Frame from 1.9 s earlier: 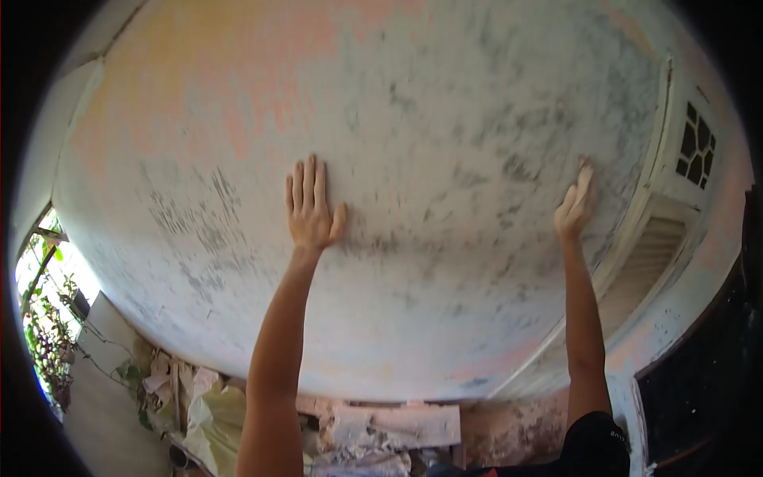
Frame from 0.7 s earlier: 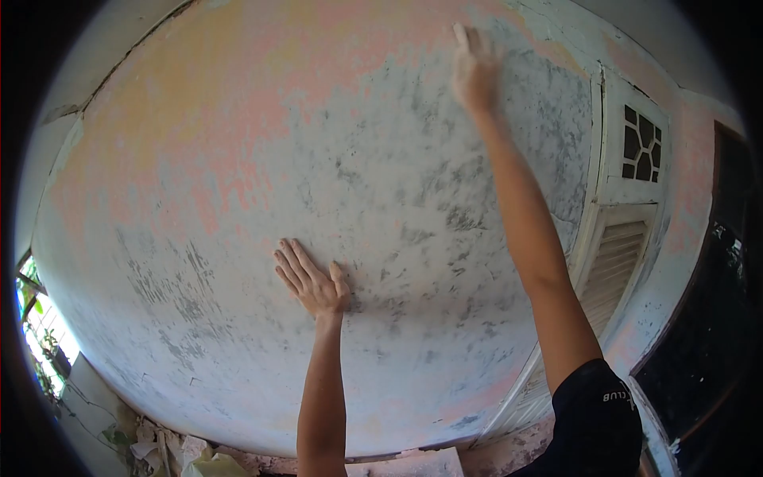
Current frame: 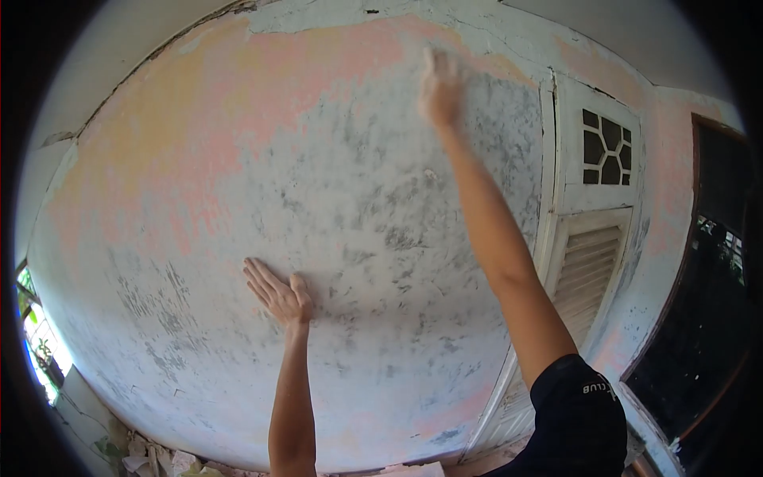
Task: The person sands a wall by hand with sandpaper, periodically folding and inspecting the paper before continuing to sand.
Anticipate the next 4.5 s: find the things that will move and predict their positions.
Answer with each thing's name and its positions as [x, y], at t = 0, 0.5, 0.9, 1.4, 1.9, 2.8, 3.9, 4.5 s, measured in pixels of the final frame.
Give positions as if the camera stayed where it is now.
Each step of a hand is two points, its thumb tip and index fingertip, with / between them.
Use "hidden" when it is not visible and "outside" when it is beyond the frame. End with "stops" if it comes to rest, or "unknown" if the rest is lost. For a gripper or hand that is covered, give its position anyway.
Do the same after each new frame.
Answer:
left hand: [290, 273]/[252, 260] [322, 257]/[285, 238] stops
right hand: [415, 76]/[412, 52] [427, 95]/[416, 72] [482, 87]/[482, 67] [481, 77]/[481, 56] [486, 89]/[481, 68] [471, 69]/[470, 50] [472, 67]/[473, 47] [475, 71]/[464, 51]

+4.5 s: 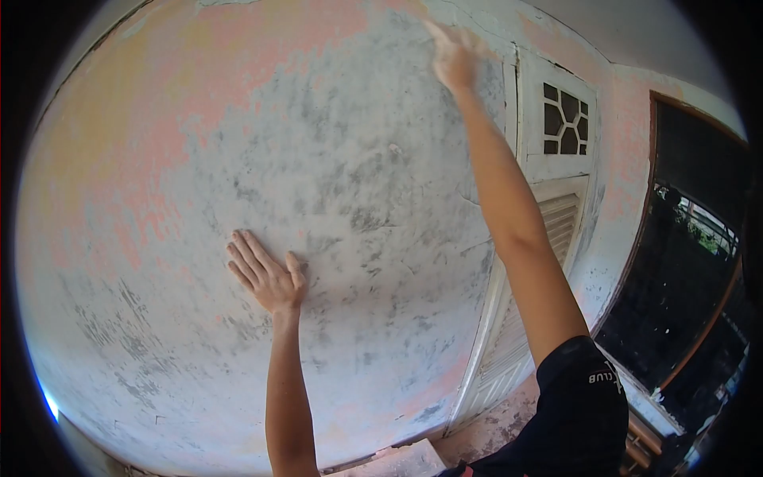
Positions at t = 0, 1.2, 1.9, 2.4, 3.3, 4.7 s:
right hand: [442, 42]/[432, 22] [435, 56]/[427, 35] [425, 54]/[412, 34] [449, 39]/[438, 22] [441, 33]/[439, 19] [414, 22]/outside

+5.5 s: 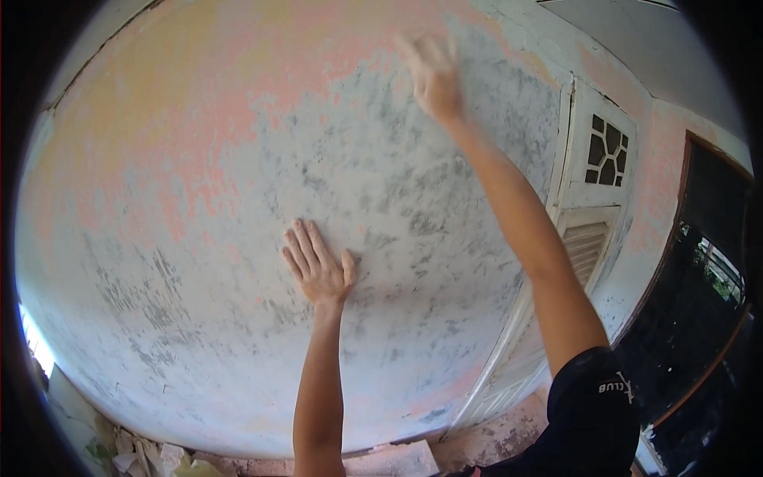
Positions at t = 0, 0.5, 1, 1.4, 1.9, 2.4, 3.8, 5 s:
folded piece of sandpaper: hidden hidden hidden hidden [389, 419] [408, 457] [458, 418] [418, 435]
left hand: [341, 249]/[306, 224] [327, 270]/[307, 235] [325, 285]/[305, 252] [340, 301]/[314, 274] [387, 428]/[379, 415] [402, 449]/[399, 440] [380, 444]/[364, 432] [407, 436]/[399, 423]
right hand: [413, 62]/[396, 40] [450, 47]/[434, 29] [432, 88]/[417, 66] [408, 142]/[386, 128] [406, 417]/[389, 414] [421, 432]/[403, 433] [459, 408]/[447, 410] [416, 427]/[409, 430]

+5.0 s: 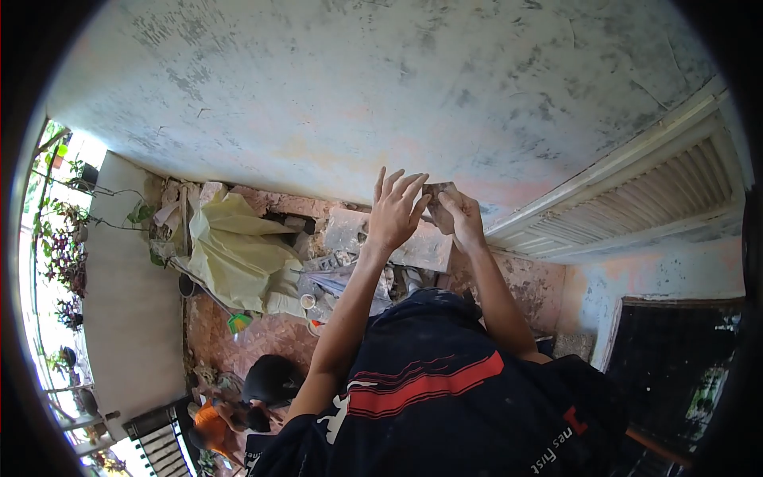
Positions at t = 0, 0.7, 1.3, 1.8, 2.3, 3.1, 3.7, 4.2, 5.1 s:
folded piece of sandpaper: [439, 205] [447, 191] [431, 160] [460, 66] outside hidden hidden hidden hidden
left hand: [426, 196]/[425, 175] [433, 180]/[422, 178] [417, 150]/[410, 153] [403, 66]/[386, 48] outside unknown
right hand: [442, 193]/[434, 193] [454, 182]/[443, 177] [438, 153]/[427, 152] [464, 69]/[453, 58] unknown

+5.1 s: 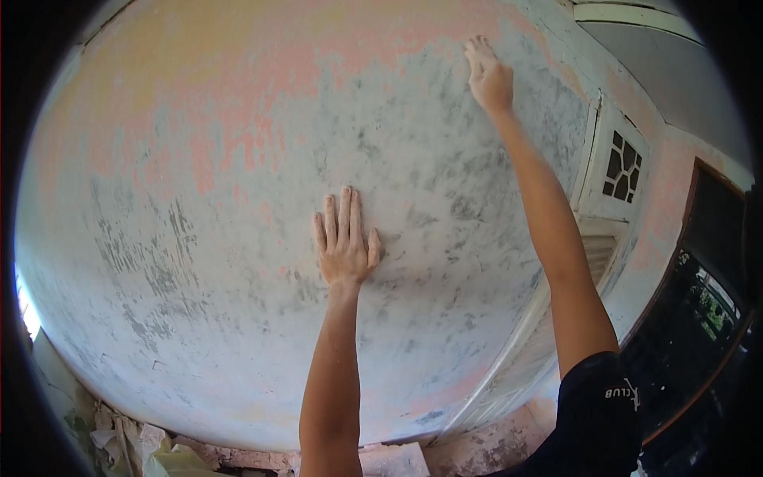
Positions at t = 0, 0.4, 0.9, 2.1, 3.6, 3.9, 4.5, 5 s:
right hand: [473, 54]/[466, 43] [474, 55]/[469, 43] [487, 45]/[480, 33] [495, 38]/[486, 27] [522, 34]/[516, 24] [526, 53]/[519, 44] [509, 40]/[505, 31] [504, 28]/[498, 19]

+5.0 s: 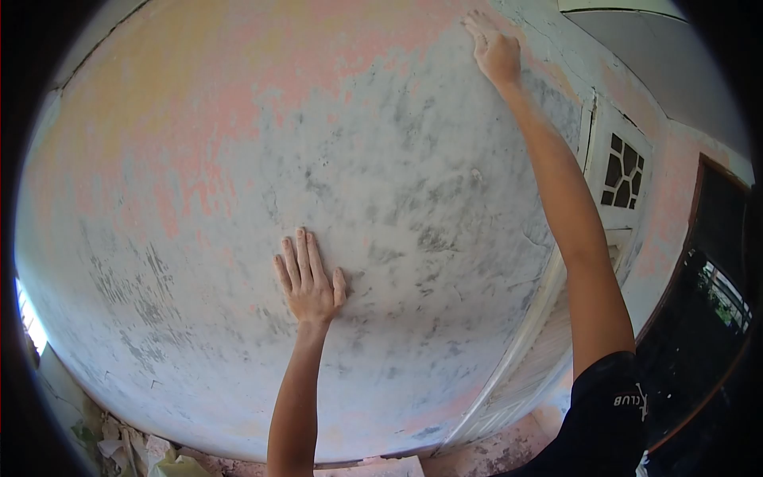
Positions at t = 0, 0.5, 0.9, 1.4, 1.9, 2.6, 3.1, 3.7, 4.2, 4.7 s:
folded piece of sandpaper: hidden hidden hidden [358, 408] outside outside [401, 442] [392, 461] [382, 468] [373, 476]
right hand: [472, 28]/[465, 18] [457, 5]/[456, 1] [427, 19]/[425, 12] [361, 392]/[345, 391] outside [359, 476]/outside [400, 438]/[394, 442] [395, 453]/[390, 455] [383, 459]/[379, 463] [366, 468]/[363, 472]

